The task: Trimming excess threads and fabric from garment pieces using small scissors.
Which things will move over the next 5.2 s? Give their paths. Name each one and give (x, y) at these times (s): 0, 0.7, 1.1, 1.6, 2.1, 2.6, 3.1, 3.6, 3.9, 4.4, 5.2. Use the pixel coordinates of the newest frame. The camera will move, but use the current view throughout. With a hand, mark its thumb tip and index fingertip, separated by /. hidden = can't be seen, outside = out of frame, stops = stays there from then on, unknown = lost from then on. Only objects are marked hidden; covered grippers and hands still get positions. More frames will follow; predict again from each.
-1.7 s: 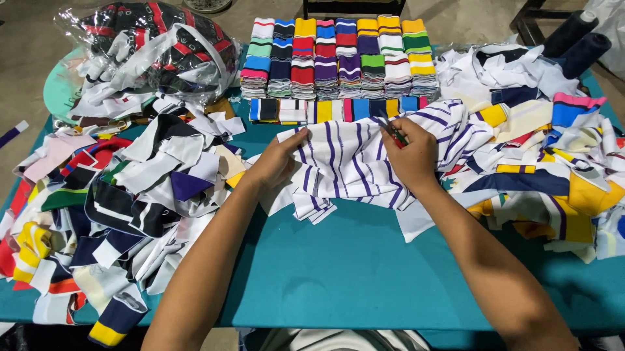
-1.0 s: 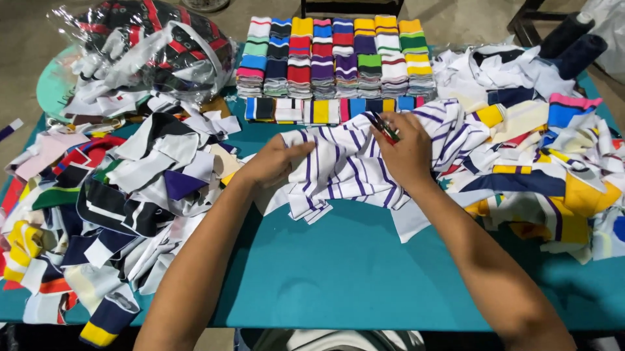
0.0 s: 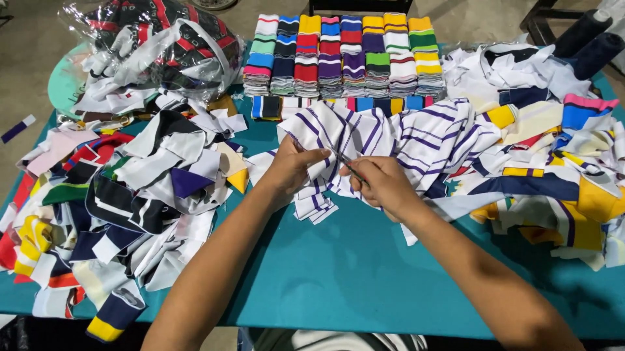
left hand: (330, 154)/(322, 123) (336, 159)/(327, 118) (336, 158)/(327, 120) (340, 160)/(330, 116) (340, 161)/(328, 119) (336, 164)/(325, 116) (334, 164)/(327, 115) (339, 168)/(336, 119) (341, 170)/(337, 122) (335, 174)/(335, 130) (322, 121)/(325, 147)
right hand: (355, 165)/(340, 172) (349, 152)/(348, 176) (348, 149)/(351, 177) (351, 149)/(355, 175) (351, 148)/(354, 175) (351, 149)/(359, 177) (352, 149)/(352, 172) (350, 150)/(355, 177) (352, 149)/(357, 177) (354, 150)/(357, 175) (358, 149)/(358, 171)

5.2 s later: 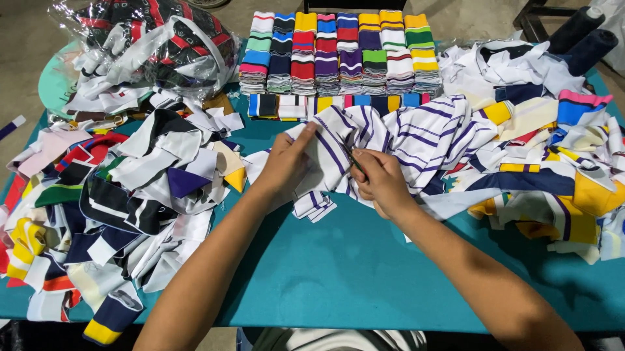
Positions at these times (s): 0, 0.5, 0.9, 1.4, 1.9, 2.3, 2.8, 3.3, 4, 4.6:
left hand: (318, 122)/(322, 148) (307, 134)/(261, 99) (319, 147)/(312, 101) (333, 158)/(329, 107) (333, 159)/(327, 108) (339, 160)/(331, 106) (340, 160)/(331, 106) (339, 161)/(329, 104) (338, 163)/(328, 102) (335, 164)/(319, 94)
right hand: (355, 150)/(355, 171) (357, 151)/(347, 164) (353, 157)/(340, 174) (351, 151)/(356, 184) (353, 149)/(355, 184) (354, 149)/(356, 181) (356, 148)/(356, 178) stops

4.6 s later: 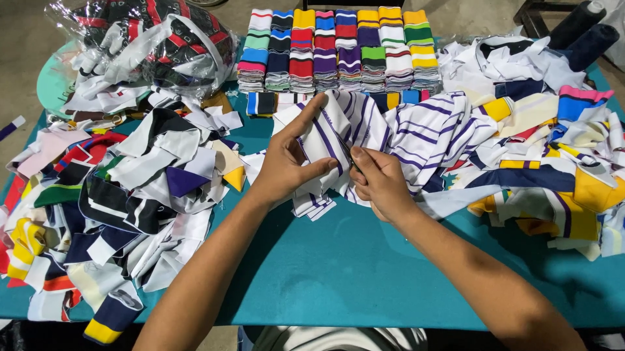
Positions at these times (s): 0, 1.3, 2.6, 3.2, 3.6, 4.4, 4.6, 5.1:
left hand: (334, 162)/(317, 92) (338, 168)/(325, 97) (344, 171)/(328, 97) (339, 167)/(323, 95) (345, 174)/(332, 101) (341, 169)/(329, 98) (342, 172)/(330, 100) (349, 177)/(337, 104)

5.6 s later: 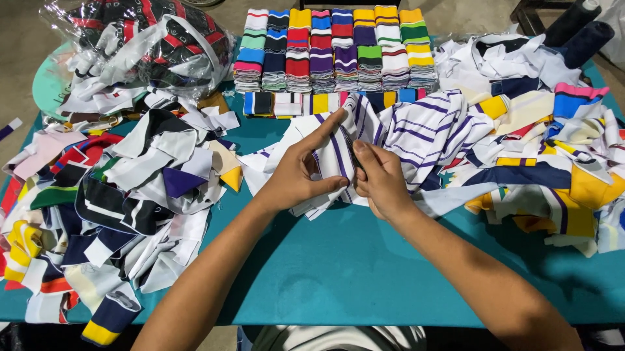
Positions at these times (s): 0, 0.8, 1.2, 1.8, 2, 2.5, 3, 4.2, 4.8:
white fabric with purple stripes: (376, 137) (361, 156) (367, 164) (369, 169) (371, 157) (368, 162) (363, 157) (373, 153) (374, 152)
small thread snips: (354, 156) (383, 134) (416, 173) (467, 124) (471, 110) (442, 142) (387, 158) (341, 178) (350, 175)
left hand: (346, 180)/(338, 106) (298, 125)/(292, 122) (289, 180)/(278, 180) (281, 124)/(289, 116) (296, 120)/(284, 124) (295, 135)/(292, 141) (310, 125)/(307, 148) (314, 132)/(319, 141) (312, 127)/(314, 142)
right hand: (355, 142)/(354, 166) (368, 147)/(379, 118) (404, 189)/(395, 186) (452, 134)/(444, 117) (452, 111)/(458, 94) (433, 146)/(429, 131) (395, 140)/(368, 161) (347, 164)/(342, 197) (359, 158)/(345, 190)

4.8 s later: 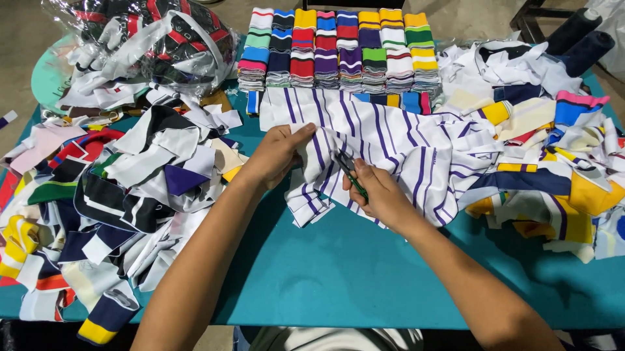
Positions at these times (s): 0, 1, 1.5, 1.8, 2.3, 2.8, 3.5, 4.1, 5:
small thread snips: (352, 175) (357, 165) (351, 166) (351, 167) (350, 159) (350, 159) (350, 159) (354, 160) (356, 160)
left hand: (315, 127)/(316, 142) (326, 139)/(321, 165) (325, 137)/(327, 136) (337, 152)/(332, 133) (338, 155)/(332, 128) (339, 159)/(335, 127) (336, 161)/(332, 130) (338, 168)/(336, 136) (349, 176)/(348, 140)
right hand: (360, 159)/(346, 190) (366, 153)/(346, 182) (364, 158)/(343, 182) (358, 148)/(344, 188) (357, 149)/(343, 176) (357, 148)/(345, 173) (355, 150)/(344, 174) (357, 147)/(347, 174) (359, 146)/(358, 175)

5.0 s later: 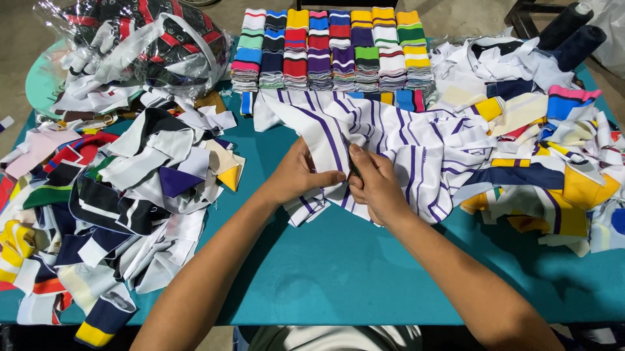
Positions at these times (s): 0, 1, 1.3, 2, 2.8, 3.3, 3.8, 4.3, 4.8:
white fabric with purple stripes: (372, 145) (372, 145) (373, 145) (373, 145) (363, 159) (368, 169) (360, 165) (375, 154) (376, 152)
small thread snips: (351, 159) (354, 161) (354, 160) (354, 161) (396, 140) (409, 143) (384, 155) (346, 170) (349, 168)
left hand: (343, 175)/(342, 140) (342, 179)/(343, 146) (344, 181)/(346, 148) (341, 187)/(345, 152) (310, 131)/(292, 163) (314, 151)/(306, 161) (303, 132)/(308, 147) (333, 159)/(322, 123) (341, 159)/(326, 121)
right hand: (352, 145)/(352, 174) (353, 143)/(356, 173) (354, 142)/(356, 172) (354, 143)/(352, 172) (399, 148)/(399, 137) (385, 161)/(397, 140) (393, 131)/(371, 159) (349, 153)/(337, 187) (351, 150)/(346, 178)

